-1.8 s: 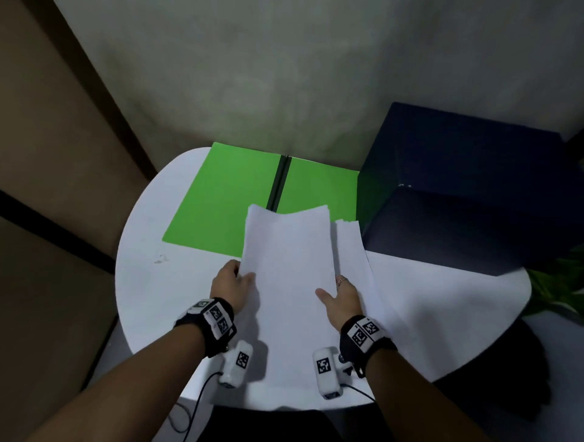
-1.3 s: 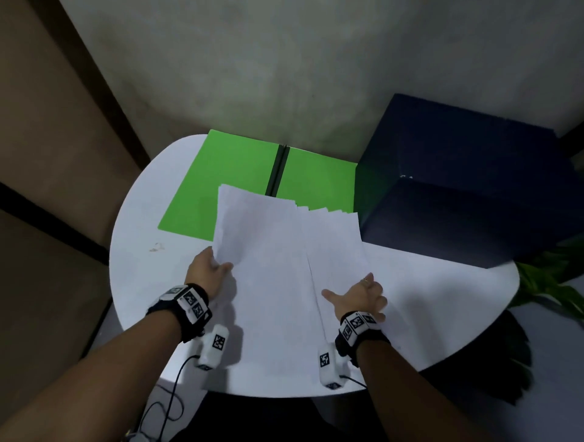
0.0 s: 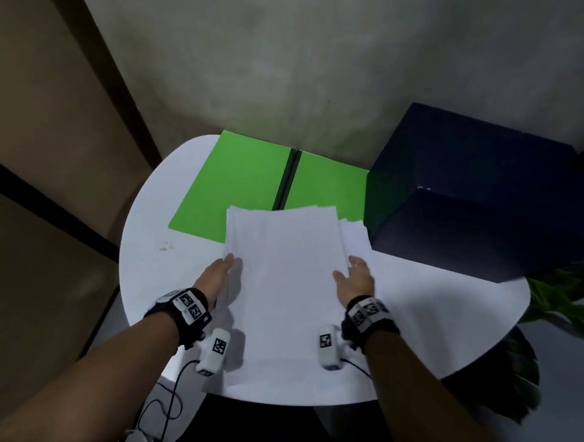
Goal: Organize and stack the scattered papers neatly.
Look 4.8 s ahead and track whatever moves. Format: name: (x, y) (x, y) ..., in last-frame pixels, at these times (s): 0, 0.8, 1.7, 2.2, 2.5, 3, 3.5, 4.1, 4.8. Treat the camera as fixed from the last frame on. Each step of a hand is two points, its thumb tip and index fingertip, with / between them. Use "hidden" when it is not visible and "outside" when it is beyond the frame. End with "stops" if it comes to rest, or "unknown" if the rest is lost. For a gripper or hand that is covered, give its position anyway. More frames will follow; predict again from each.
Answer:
stack of white papers: (285, 287) (249, 277) (241, 274) (262, 290) (242, 295) (276, 288) (254, 276) (253, 281) (270, 291)
loose white sheets: hidden (351, 269) (343, 281) (393, 166) (311, 253) hidden hidden hidden hidden
loose white sheets: hidden hidden hidden hidden hidden hidden (346, 271) (365, 237) hidden
left hand: (236, 254)/(231, 262) (212, 271)/(209, 255) (208, 270)/(205, 253) (229, 275)/(227, 264) (234, 264)/(238, 273) (245, 278)/(229, 272) (212, 272)/(207, 257) (215, 278)/(211, 261) (239, 274)/(229, 264)
right hand: (336, 273)/(347, 260) (328, 290)/(361, 276) (350, 293)/(371, 279) (441, 190)/(451, 186) (351, 252)/(357, 239) (344, 289)/(350, 276) (327, 300)/(363, 286) (375, 250)/(386, 245) (320, 275)/(328, 268)

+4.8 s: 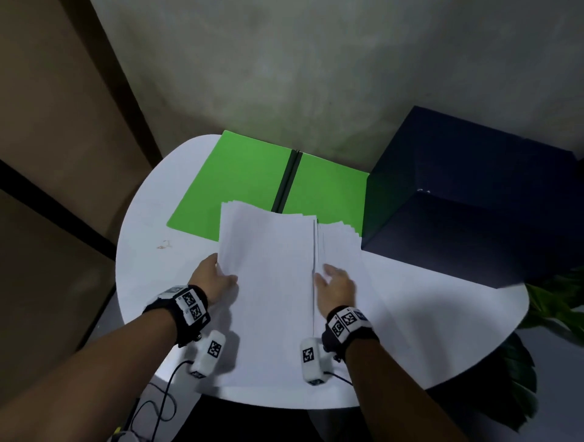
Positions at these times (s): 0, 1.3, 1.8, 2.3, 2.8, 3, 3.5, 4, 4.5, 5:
stack of white papers: (267, 292) (232, 278) (256, 295) (281, 291) (279, 237) (287, 205) (285, 228) (290, 219) (284, 215) (239, 214)
loose white sheets: hidden (342, 272) (353, 220) hidden hidden hidden hidden hidden hidden hidden
left hand: (237, 273)/(227, 264) (196, 271)/(195, 256) (237, 279)/(230, 270) (244, 275)/(230, 266) (224, 242)/(223, 220) (227, 227)/(226, 207) (234, 240)/(229, 216) (247, 224)/(241, 206) (239, 229)/(238, 216) (202, 225)/(200, 212)
right hand: (318, 276)/(327, 269) (343, 284)/(355, 280) (381, 222)/(398, 216) (324, 290)/(340, 273) (338, 256)/(354, 237) (333, 255)/(350, 237) (334, 252)/(349, 228) (335, 230)/(354, 208) (337, 254)/(358, 243) (307, 302)/(352, 286)

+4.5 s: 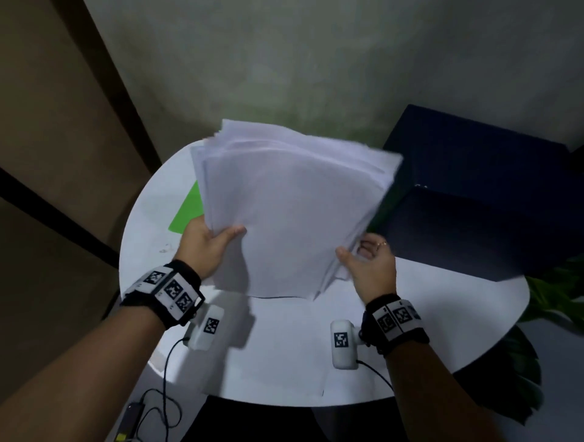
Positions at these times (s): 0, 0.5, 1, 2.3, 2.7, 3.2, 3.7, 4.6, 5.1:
stack of white papers: (285, 214) (241, 214) (230, 209) (258, 292) (254, 296) (255, 293) (227, 282) (268, 298) (264, 296)
loose white sheets: hidden hidden hidden hidden (336, 283) (349, 251) (294, 264) hidden hidden
left hand: (241, 229)/(240, 216) (205, 227)/(202, 214) (197, 226)/(194, 209) (227, 275)/(217, 271) (220, 284)/(209, 268) (220, 281)/(212, 266) (220, 257)/(220, 269) (231, 280)/(211, 269) (226, 281)/(202, 268)
right hand: (338, 251)/(359, 239) (310, 301)/(354, 284) (325, 296)/(354, 276) (299, 267)/(307, 254) (334, 294)/(366, 286) (375, 247)/(386, 240) (324, 243)/(340, 236) (329, 299)/(338, 290) (346, 293)/(363, 285)

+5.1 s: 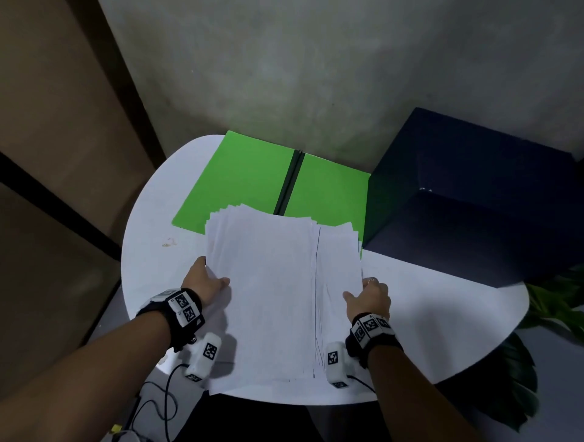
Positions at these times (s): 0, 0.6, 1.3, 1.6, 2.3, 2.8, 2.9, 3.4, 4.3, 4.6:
stack of white papers: (265, 293) (260, 293) (277, 281) (288, 219) (291, 219) (259, 198) (248, 192) (221, 202) (222, 206) (238, 257)
loose white sheets: (339, 283) (374, 202) hidden hidden hidden hidden hidden hidden hidden hidden
loose white sheets: hidden hidden hidden hidden hidden (313, 307) (313, 307) (308, 308) (300, 312) (359, 202)
left hand: (227, 277)/(204, 263) (227, 277)/(211, 268) (242, 269)/(225, 262) (236, 243)/(235, 216) (247, 224)/(237, 207) (226, 213)/(222, 206) (215, 208)/(210, 202) (198, 218)/(175, 230) (189, 221)/(191, 210) (212, 253)/(196, 266)
right hand: (346, 294)/(363, 286) (415, 205)/(427, 202) (322, 282)/(332, 269) (330, 238)/(343, 224) (336, 229)/(350, 218) (319, 300)/(368, 280) (322, 303)/(370, 281) (325, 298)/(359, 288) (323, 299)/(346, 291) (382, 227)/(393, 218)

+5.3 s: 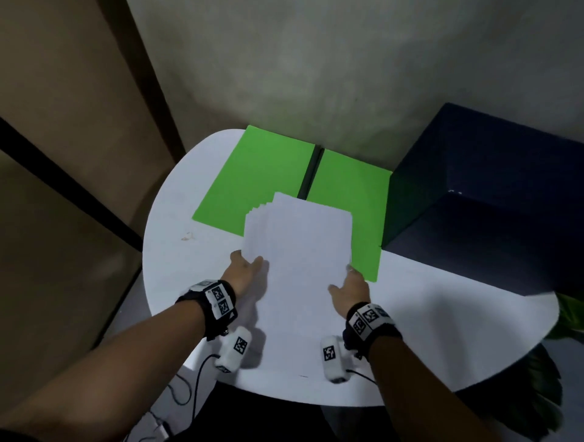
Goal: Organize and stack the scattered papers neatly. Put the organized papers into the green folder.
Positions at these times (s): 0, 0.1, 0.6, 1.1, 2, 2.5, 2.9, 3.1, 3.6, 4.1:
stack of white papers: (297, 281) (298, 279) (292, 276) (295, 285) (301, 286) (302, 265) (339, 168) (322, 222) (324, 234) (327, 236)
left hand: (260, 257)/(241, 257) (266, 262)/(243, 256) (258, 267)/(253, 258) (258, 273)/(245, 266) (241, 244)/(243, 263) (265, 253)/(257, 239) (268, 194)/(266, 169) (281, 227)/(254, 182) (288, 225)/(259, 181) (264, 171)/(268, 169)
right hand: (333, 285)/(351, 267) (336, 287)/(353, 270) (353, 293)/(347, 292) (380, 277)/(380, 279) (353, 280)/(355, 282) (329, 280)/(358, 267) (370, 223)/(379, 219) (357, 245)/(374, 225) (371, 233)/(398, 207) (418, 211)/(416, 199)

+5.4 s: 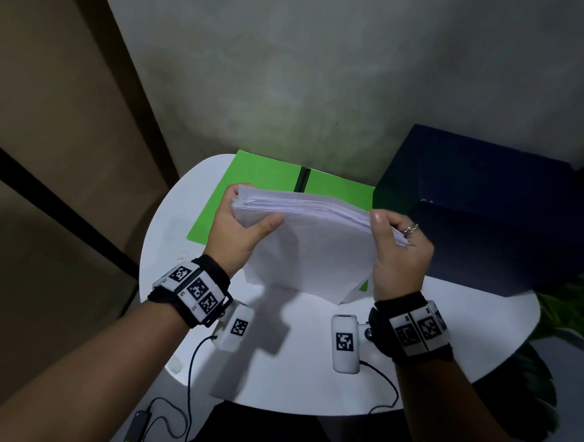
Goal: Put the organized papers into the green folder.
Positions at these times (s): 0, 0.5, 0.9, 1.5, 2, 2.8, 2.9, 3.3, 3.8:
left hand: (283, 216)/(257, 194) (262, 207)/(266, 197) (253, 186)/(254, 180) (255, 172)/(263, 178) (259, 171)/(261, 162) (285, 218)/(267, 191) (283, 225)/(264, 194) (266, 186)/(261, 178) (293, 236)/(275, 201)
right hand: (376, 215)/(374, 213) (349, 236)/(361, 229) (339, 233)/(352, 232) (380, 219)/(376, 215) (349, 233)/(375, 216) (355, 235)/(373, 223) (357, 233)/(381, 218) (360, 228)/(388, 213) (348, 244)/(370, 224)

